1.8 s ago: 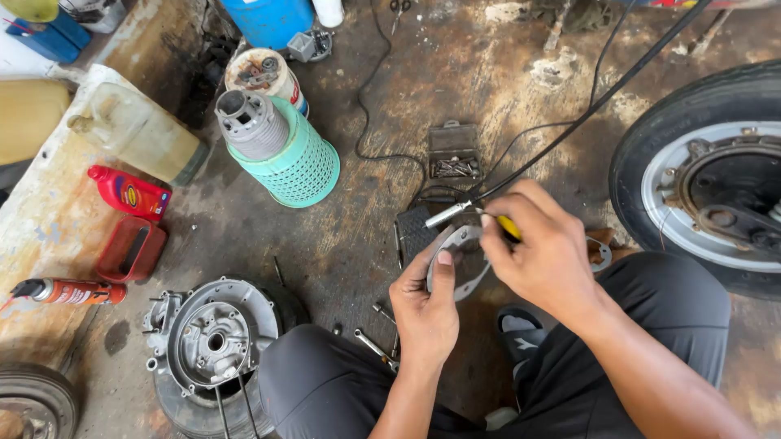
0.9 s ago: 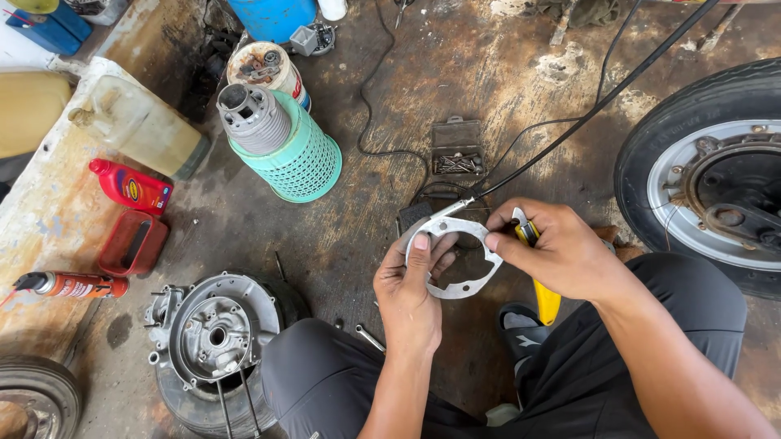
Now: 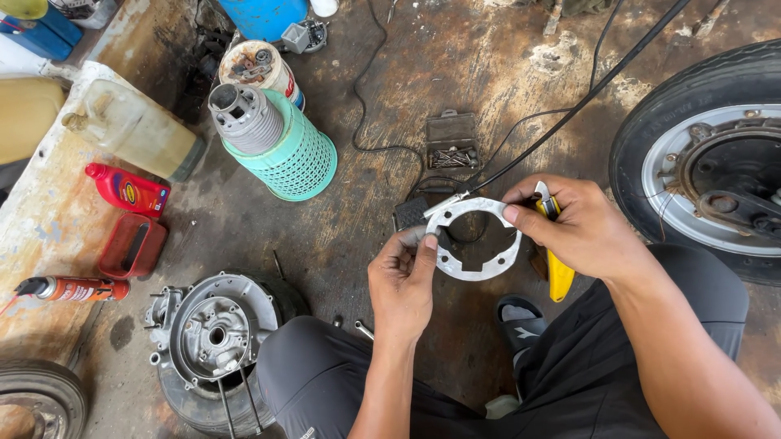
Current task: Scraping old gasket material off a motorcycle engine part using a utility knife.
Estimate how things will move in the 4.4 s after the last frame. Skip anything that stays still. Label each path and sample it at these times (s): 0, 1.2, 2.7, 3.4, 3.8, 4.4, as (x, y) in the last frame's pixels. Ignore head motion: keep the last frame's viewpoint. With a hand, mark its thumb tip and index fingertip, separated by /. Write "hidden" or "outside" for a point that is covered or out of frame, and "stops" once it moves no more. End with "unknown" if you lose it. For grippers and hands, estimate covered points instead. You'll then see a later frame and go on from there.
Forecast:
silver ring-shaped gasket plate: (473, 239) (443, 217) (448, 213) (443, 205) (418, 208) (426, 220)
yellow utility knife: (554, 240) (522, 266) (527, 271) (524, 262) (509, 239) (481, 243)
left hand: (432, 239)/(436, 233) (397, 227)/(401, 210) (472, 250)/(456, 239) (457, 240)/(449, 230) (438, 237)/(435, 232) (441, 242)/(442, 247)
right hand: (508, 211)/(508, 210) (485, 227)/(489, 238) (485, 229)/(496, 252) (486, 220)/(489, 227) (489, 236)/(488, 211) (470, 235)/(467, 238)

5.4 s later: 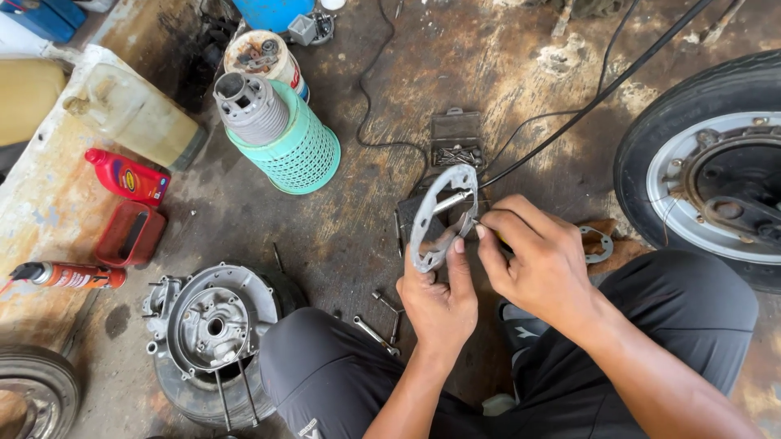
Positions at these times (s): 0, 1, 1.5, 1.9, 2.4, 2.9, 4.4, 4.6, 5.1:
silver ring-shaped gasket plate: (444, 217) (443, 221) (437, 221) (435, 221) (436, 223) (435, 224) (433, 226) (434, 227) (427, 208)
yellow utility knife: (493, 235) (501, 241) (499, 237) (495, 241) (496, 241) (493, 245) (490, 245) (491, 246) (530, 244)
right hand: (482, 222)/(481, 232) (482, 230)/(479, 236) (476, 229)/(477, 231) (477, 229)/(478, 231) (480, 228)/(480, 231) (475, 232)/(478, 233) (474, 232)/(476, 237) (474, 231)/(478, 236) (520, 197)/(523, 206)

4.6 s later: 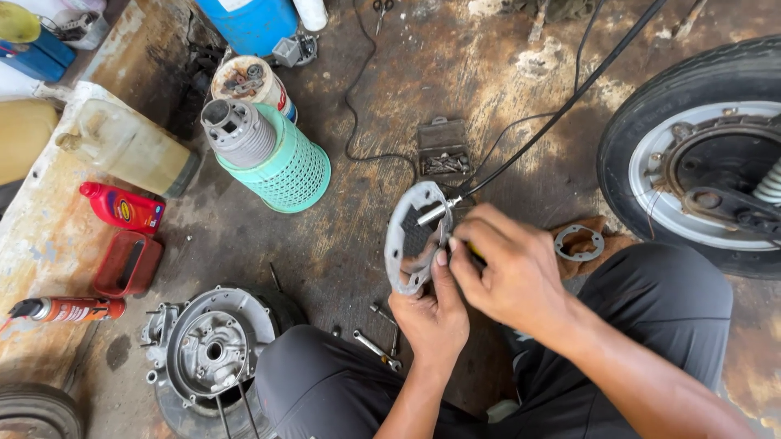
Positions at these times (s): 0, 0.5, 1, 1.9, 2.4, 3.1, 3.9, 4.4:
silver ring-shaped gasket plate: (419, 238) (412, 220) (413, 224) (425, 215) (444, 198) (452, 210) (413, 219) (416, 221)
yellow utility knife: (473, 254) (512, 249) (502, 264) (508, 258) (525, 245) (542, 238) (477, 250) (468, 256)
left hand: (439, 257)/(437, 236) (436, 251)/(426, 247) (446, 240)/(419, 243) (448, 250)/(443, 244) (409, 256)/(439, 252) (436, 250)/(440, 241) (429, 243)/(422, 245) (434, 246)/(427, 248)
right hand: (457, 240)/(461, 245) (498, 204)/(502, 213) (466, 228)/(463, 228) (474, 222)/(477, 230) (493, 208)/(495, 214) (499, 206)/(505, 207) (455, 240)/(456, 240) (448, 245)/(451, 252)

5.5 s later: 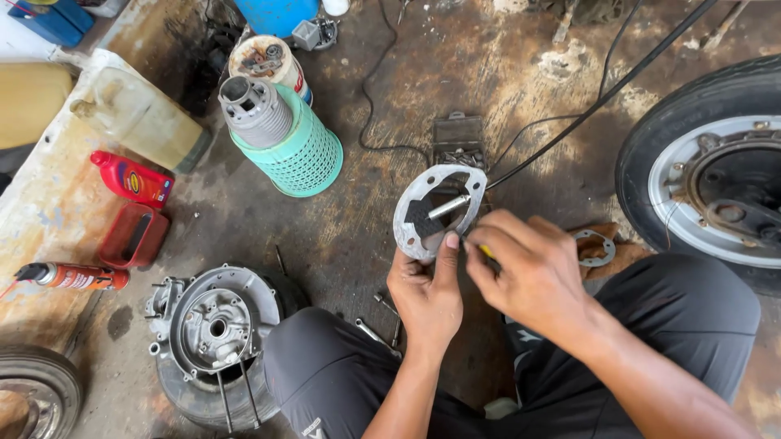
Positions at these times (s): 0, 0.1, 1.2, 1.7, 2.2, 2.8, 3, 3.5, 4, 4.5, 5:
silver ring-shaped gasket plate: (439, 212) (439, 211) (474, 218) (452, 204) (457, 205) (457, 204) (455, 205) (452, 202) (458, 206) (461, 206) (464, 210)
yellow utility knife: (487, 251) (490, 250) (509, 243) (500, 249) (506, 249) (501, 247) (499, 249) (497, 249) (506, 245) (510, 240) (507, 248)
left hand: (453, 237)/(451, 243) (453, 236)/(450, 241) (452, 240)/(459, 227) (460, 239)/(459, 220) (459, 244)/(454, 220) (458, 250)/(445, 236) (459, 247)/(446, 236) (457, 248)/(447, 237) (464, 249)/(455, 241) (465, 249)/(456, 246) (464, 249)/(456, 247)
right hand: (470, 244)/(471, 250) (470, 243)/(472, 249) (485, 229)/(488, 238) (480, 235)/(481, 244) (486, 240)/(488, 245) (485, 239)/(484, 245) (485, 239)/(486, 243) (484, 238)/(482, 247) (486, 236)/(488, 242) (491, 226)/(493, 237) (488, 235)/(488, 243)

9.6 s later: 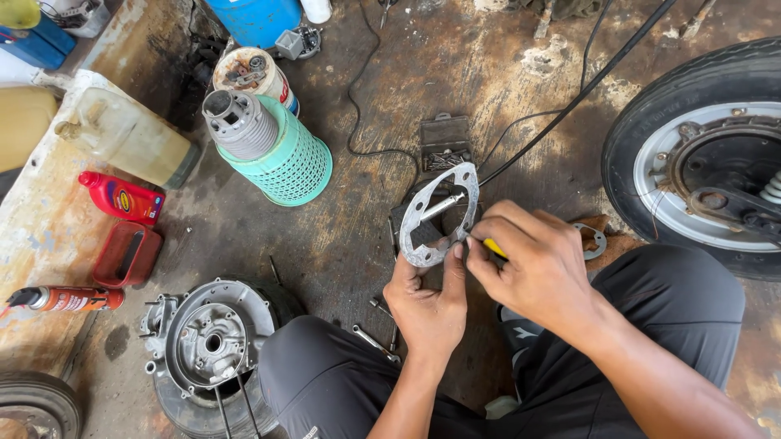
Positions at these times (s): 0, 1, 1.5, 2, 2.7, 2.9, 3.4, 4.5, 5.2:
silver ring-shaped gasket plate: (439, 213) (438, 216) (435, 216) (435, 216) (434, 217) (432, 217) (429, 215) (460, 207) (460, 206)
left hand: (457, 249)/(448, 247) (455, 250)/(450, 249) (452, 248)/(448, 248) (457, 250)/(450, 247) (453, 249)/(443, 242) (454, 249)/(444, 240) (451, 251)/(441, 242) (445, 253)/(416, 210) (446, 250)/(437, 224)

